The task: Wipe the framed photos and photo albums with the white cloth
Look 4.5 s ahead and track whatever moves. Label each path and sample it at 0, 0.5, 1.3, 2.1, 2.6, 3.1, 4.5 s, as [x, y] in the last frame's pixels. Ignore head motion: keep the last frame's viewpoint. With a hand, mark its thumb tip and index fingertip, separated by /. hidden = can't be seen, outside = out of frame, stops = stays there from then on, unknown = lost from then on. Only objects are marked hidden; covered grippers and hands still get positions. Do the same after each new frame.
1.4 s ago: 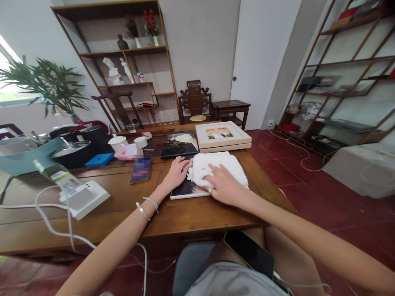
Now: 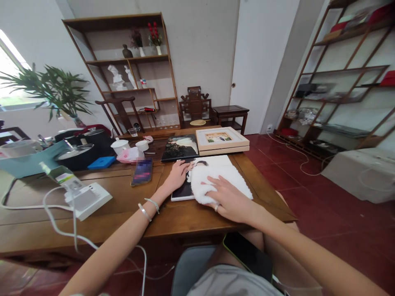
white fluffy cloth: [219, 183] [212, 160] [215, 175] [216, 192] [217, 160] [215, 184] [214, 167]
right hand: [212, 203]/[203, 200] [203, 170]/[198, 169] [200, 188]/[200, 185] [206, 215]/[199, 210] [207, 171]/[204, 169] [207, 204]/[197, 200] [200, 174]/[197, 175]

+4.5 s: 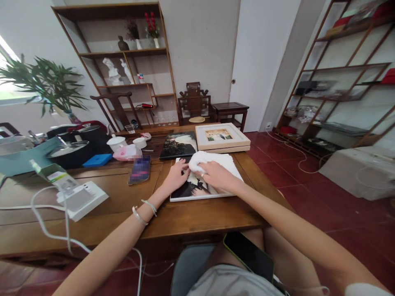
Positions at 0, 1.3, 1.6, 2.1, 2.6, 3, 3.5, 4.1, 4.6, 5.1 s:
white fluffy cloth: [215, 165] [230, 178] [226, 175] [225, 160] [233, 174] [228, 159] [234, 190] [222, 159] [229, 177] [223, 168]
left hand: [190, 169]/[195, 168] [198, 177]/[194, 167] [195, 173]/[195, 168] stops
right hand: [200, 172]/[197, 173] [226, 197]/[215, 195] [228, 193]/[217, 192] [229, 175]/[217, 176] [218, 194]/[219, 190] [214, 171]/[214, 167] [221, 218]/[220, 212] [211, 171]/[210, 168] [215, 199]/[216, 197] [211, 182]/[211, 181]

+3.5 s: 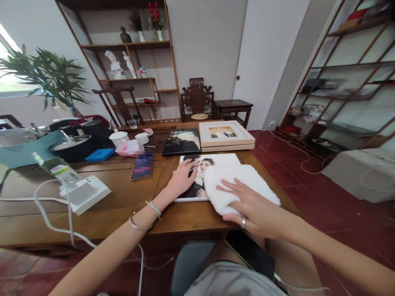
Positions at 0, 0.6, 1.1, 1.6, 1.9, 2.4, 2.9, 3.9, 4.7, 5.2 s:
white fluffy cloth: [239, 188] [227, 156] [234, 176] [227, 166] [224, 156] [227, 192] [220, 160] [222, 166] [223, 186] [218, 158]
left hand: [197, 170]/[197, 165] [197, 170]/[198, 165] [197, 170]/[198, 165] [197, 170]/[198, 165] [197, 170]/[198, 166] [194, 167]/[197, 164] [190, 168]/[196, 164] stops
right hand: [225, 216]/[224, 211] [214, 169]/[213, 166] [219, 197]/[219, 195] [215, 180]/[214, 179] [210, 165]/[209, 166] [214, 219]/[215, 212] [207, 171]/[208, 171] [207, 181]/[207, 179] [214, 208]/[207, 206] [207, 169]/[202, 168]

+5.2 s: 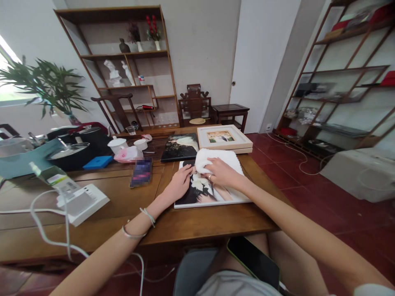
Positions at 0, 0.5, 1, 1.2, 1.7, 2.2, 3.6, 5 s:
white fluffy cloth: [218, 163] [223, 194] [222, 187] [216, 198] [255, 185] [244, 201] [210, 161] [223, 181]
right hand: [207, 175]/[202, 173] [218, 218]/[208, 217] [206, 208]/[200, 202] [199, 223]/[194, 215] [245, 202]/[237, 201] [239, 227]/[230, 230] [203, 166]/[199, 170] [218, 199]/[210, 201]

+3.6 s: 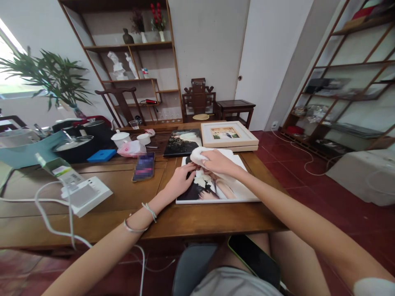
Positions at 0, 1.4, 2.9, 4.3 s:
white fluffy cloth: [213, 158] [227, 179] [227, 160] [233, 157]
right hand: [206, 163]/[202, 167] [220, 197]/[213, 198] [223, 172]/[212, 172] [231, 168]/[220, 169]

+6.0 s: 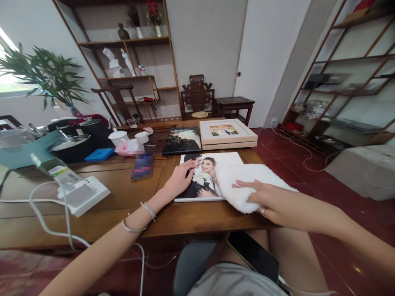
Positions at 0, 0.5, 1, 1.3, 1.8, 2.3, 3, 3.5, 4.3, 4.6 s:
white fluffy cloth: [254, 186] [244, 162] [247, 175] [242, 177] [233, 161] [230, 183] [229, 162] [230, 189] [226, 164] [228, 187]
right hand: [263, 206]/[247, 211] [246, 176]/[233, 176] [242, 199]/[236, 201] [227, 200]/[225, 196] [215, 180]/[216, 174] [221, 210]/[213, 201] [214, 178]/[213, 175] [213, 221]/[214, 210] [213, 181]/[209, 177] [214, 212]/[211, 206]

